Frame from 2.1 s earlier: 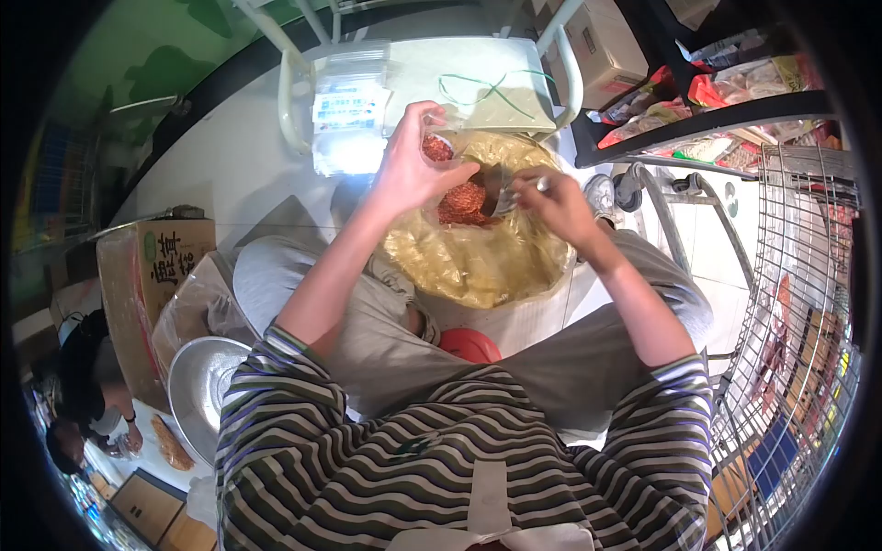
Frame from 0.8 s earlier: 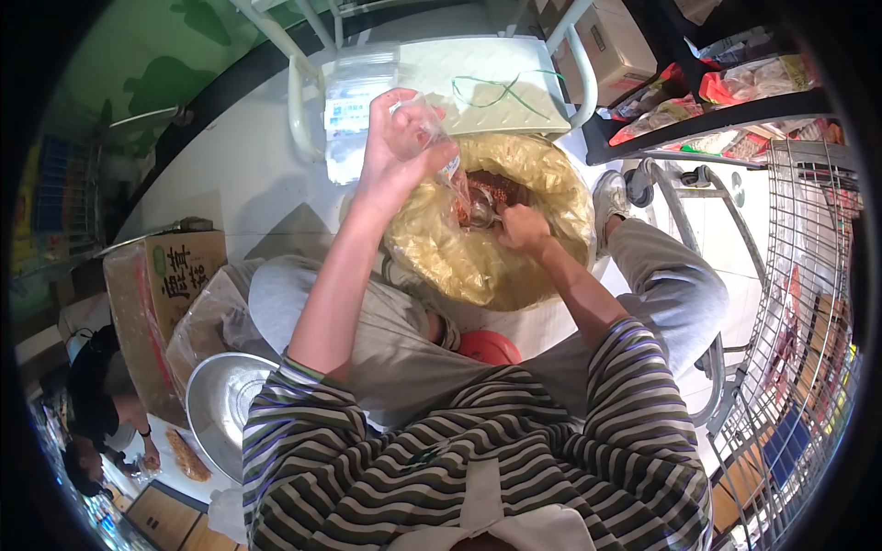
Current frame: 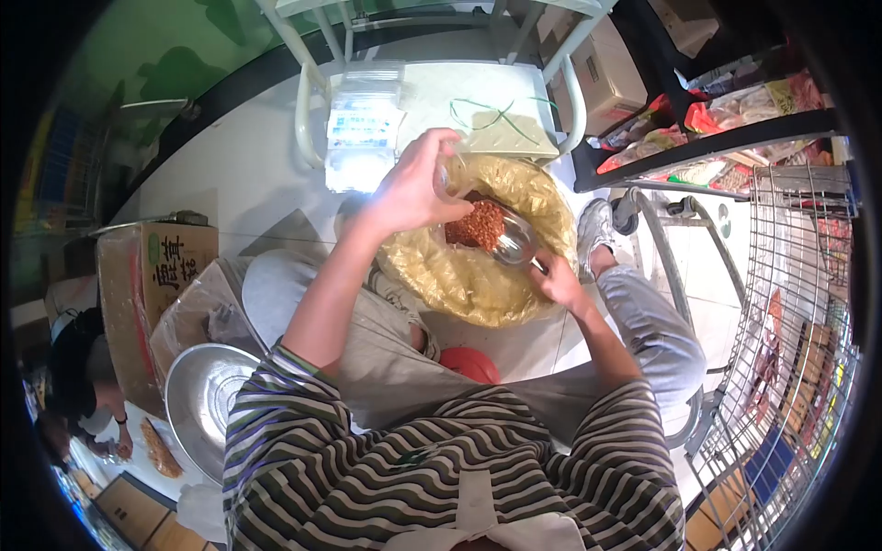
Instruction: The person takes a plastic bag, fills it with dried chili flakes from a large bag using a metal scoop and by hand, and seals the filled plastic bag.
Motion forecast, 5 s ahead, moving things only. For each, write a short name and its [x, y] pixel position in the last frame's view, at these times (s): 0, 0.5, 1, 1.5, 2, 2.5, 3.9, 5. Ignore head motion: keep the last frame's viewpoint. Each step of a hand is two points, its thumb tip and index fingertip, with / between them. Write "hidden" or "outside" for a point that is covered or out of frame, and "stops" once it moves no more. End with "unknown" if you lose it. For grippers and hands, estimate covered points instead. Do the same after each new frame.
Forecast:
small clear plastic bag of chili flakes: [452, 174] [462, 186] [454, 186] [468, 207] [486, 220] [494, 210] [491, 197] [449, 162]
metal scoop: [504, 237] [517, 249] [513, 241] [531, 231] [538, 226] [548, 206] [600, 196] [485, 220]
left hand: [466, 209]/[453, 138] [460, 211]/[465, 152] [442, 217]/[453, 160] [451, 227]/[465, 174] [483, 244]/[494, 186] [503, 240]/[499, 175] [519, 223]/[492, 158] [479, 183]/[445, 123]
right hand: [531, 267]/[527, 254] [535, 283]/[534, 275] [530, 276]/[533, 274] [568, 268]/[566, 259] [607, 235]/[596, 218] [626, 178]/[609, 183] [709, 212]/[689, 206] [508, 238]/[507, 236]

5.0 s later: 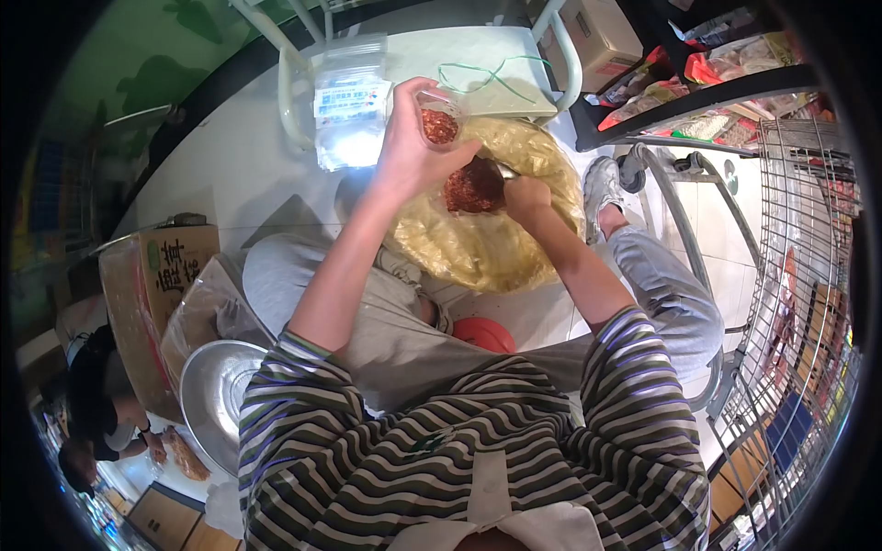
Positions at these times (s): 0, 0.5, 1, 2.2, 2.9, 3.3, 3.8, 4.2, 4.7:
small clear plastic bag of chili flakes: [440, 124] [444, 127] [435, 130] [440, 124] [438, 127] [443, 129] [446, 135] [453, 147] [472, 168]
metal scoop: [487, 185] [471, 194] [477, 197] [499, 202] [500, 204] [504, 206] [514, 204] [541, 184] [541, 184]
left hand: [475, 143]/[431, 84] [475, 145]/[436, 83] [470, 149]/[427, 85] [466, 144]/[432, 82] [465, 145]/[432, 84] [461, 150]/[439, 91] [459, 157]/[445, 99] [448, 170]/[451, 117] [461, 186]/[470, 139]
right hand: [512, 201]/[511, 199] [487, 206]/[495, 203] [503, 214]/[509, 212] [525, 238]/[524, 236] [529, 237]/[530, 235] [538, 237]/[539, 232] [548, 237]/[554, 235] [578, 221]/[584, 222] [594, 217]/[597, 209]

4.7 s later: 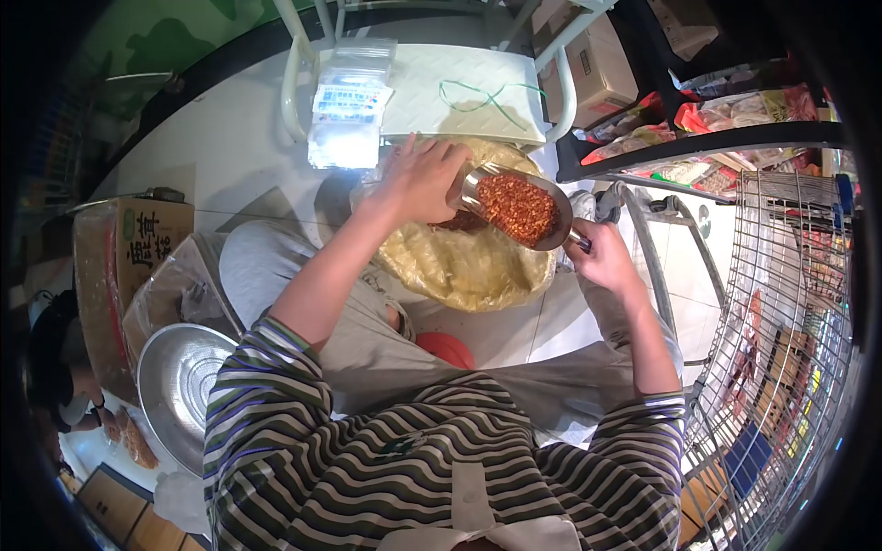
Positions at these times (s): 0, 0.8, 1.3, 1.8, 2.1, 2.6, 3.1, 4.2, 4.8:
small clear plastic bag of chili flakes: [460, 185] [479, 178] [481, 173] [481, 175] [480, 174] [479, 177] [481, 180] [486, 188] [466, 168]
metal scoop: [524, 208] [532, 167] [536, 164] [554, 164] [547, 164] [544, 169] [557, 179] [552, 195] [575, 200]
left hand: [447, 201]/[462, 157] [484, 205]/[479, 147] [489, 202]/[481, 138] [493, 203]/[485, 137] [498, 206]/[488, 138] [496, 204]/[486, 141] [496, 207]/[488, 141] [493, 211]/[494, 155] [481, 200]/[469, 133]
right hand: [570, 245]/[574, 238] [645, 143]/[625, 141] [652, 134]/[634, 135] [687, 144]/[666, 140] [686, 145]/[662, 141] [675, 158]/[651, 153] [682, 181]/[662, 171] [644, 201]/[631, 195] [647, 221]/[638, 215]

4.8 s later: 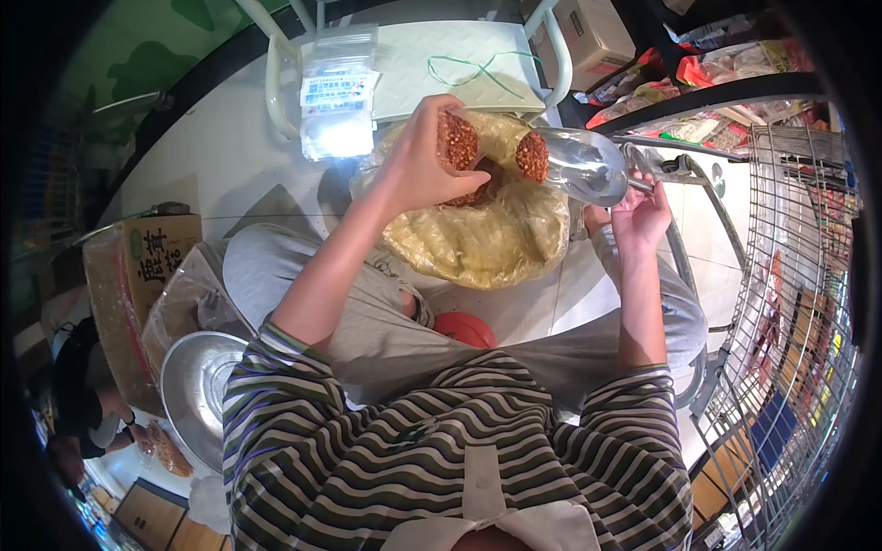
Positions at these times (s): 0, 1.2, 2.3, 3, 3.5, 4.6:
small clear plastic bag of chili flakes: [459, 143] [448, 139] [459, 144] [474, 141] [470, 143] [462, 164]
metal scoop: [582, 165] [468, 188] [482, 196] stops
left hand: [479, 175]/[458, 107] [465, 152]/[430, 70] [490, 156]/[478, 78] [495, 151]/[474, 76] [500, 158]/[478, 82] [519, 188]/[506, 86]
right hand: [659, 182]/[649, 176] [483, 204]/[471, 203] [477, 196]/[474, 221] [460, 182]/[513, 147] [468, 183]/[496, 158] [498, 170]/[475, 165]

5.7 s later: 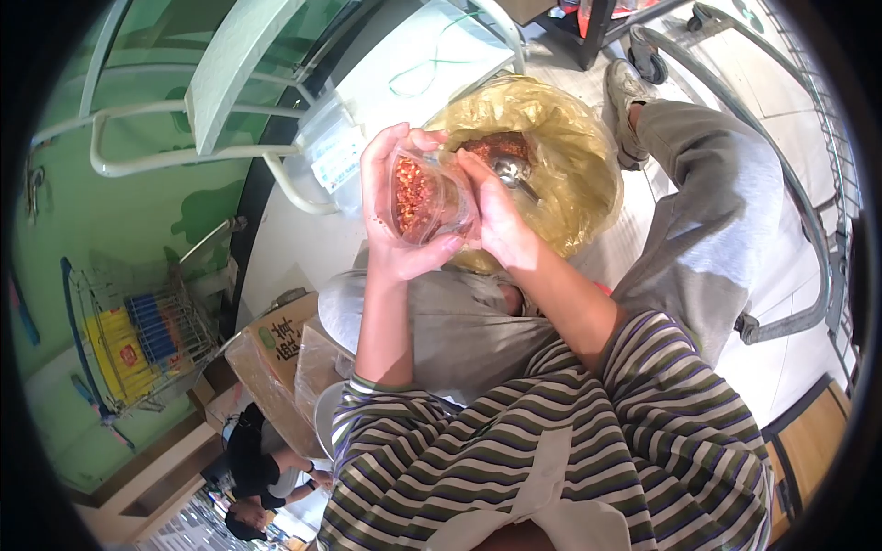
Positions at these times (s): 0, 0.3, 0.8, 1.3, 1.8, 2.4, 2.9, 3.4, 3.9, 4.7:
small clear plastic bag of chili flakes: [429, 197] [430, 192] [439, 185] [430, 162] [455, 159] [450, 162] [446, 161] [450, 161] [469, 176] [468, 186]
left hand: [461, 235]/[398, 123] [461, 229]/[396, 134] [484, 232]/[416, 126] [474, 177]/[420, 130] [490, 173]/[441, 136] [488, 174]/[438, 136] [482, 175]/[426, 139] [485, 172]/[430, 138] [497, 195]/[473, 142] [500, 194]/[462, 136]
right hand: [457, 154]/[448, 156] [464, 149]/[460, 157] [463, 153]/[433, 154] [503, 111]/[468, 105] [486, 135]/[474, 112] [477, 158]/[465, 123] [469, 163]/[466, 117] [474, 179]/[470, 117] [472, 176]/[467, 112] [441, 214]/[441, 146]

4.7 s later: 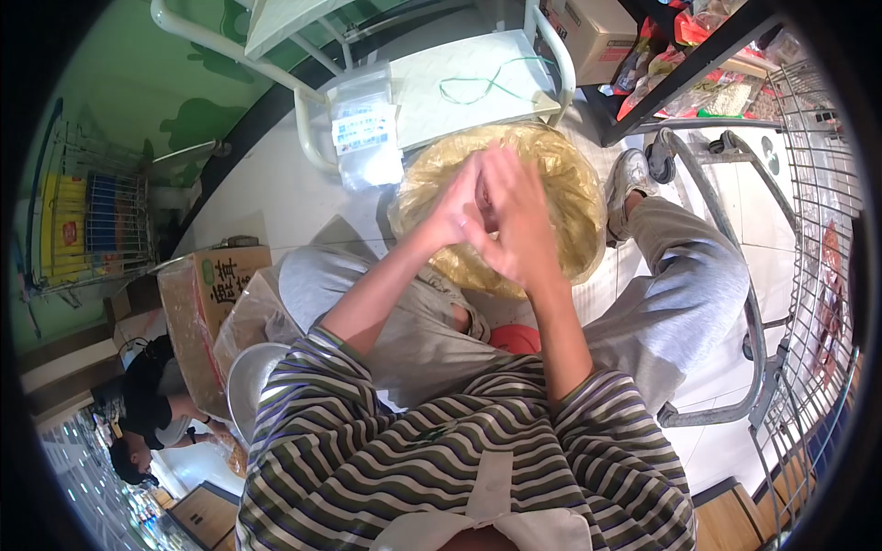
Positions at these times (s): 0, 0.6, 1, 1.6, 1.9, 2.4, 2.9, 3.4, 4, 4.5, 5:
small clear plastic bag of chili flakes: [485, 201] [482, 189] [489, 181] [483, 177] [487, 178] [486, 178] [482, 181] [478, 177] [482, 186] [487, 187] [470, 191]
left hand: [510, 219]/[499, 156] [506, 202]/[491, 160] [513, 204]/[483, 152] [500, 192]/[477, 147] [511, 202]/[478, 151] [514, 203]/[477, 148] [510, 204]/[482, 149] [511, 204]/[474, 144] [518, 213]/[474, 149] [517, 219]/[483, 153] [507, 224]/[464, 148]
right hand: [463, 214]/[488, 156] [462, 211]/[499, 152] [512, 187]/[559, 137] [490, 202]/[518, 153] [506, 194]/[529, 148] [507, 193]/[529, 147] [490, 214]/[500, 156] [515, 191]/[531, 148] [516, 196]/[503, 162] [524, 190]/[526, 145] [515, 188]/[492, 187]

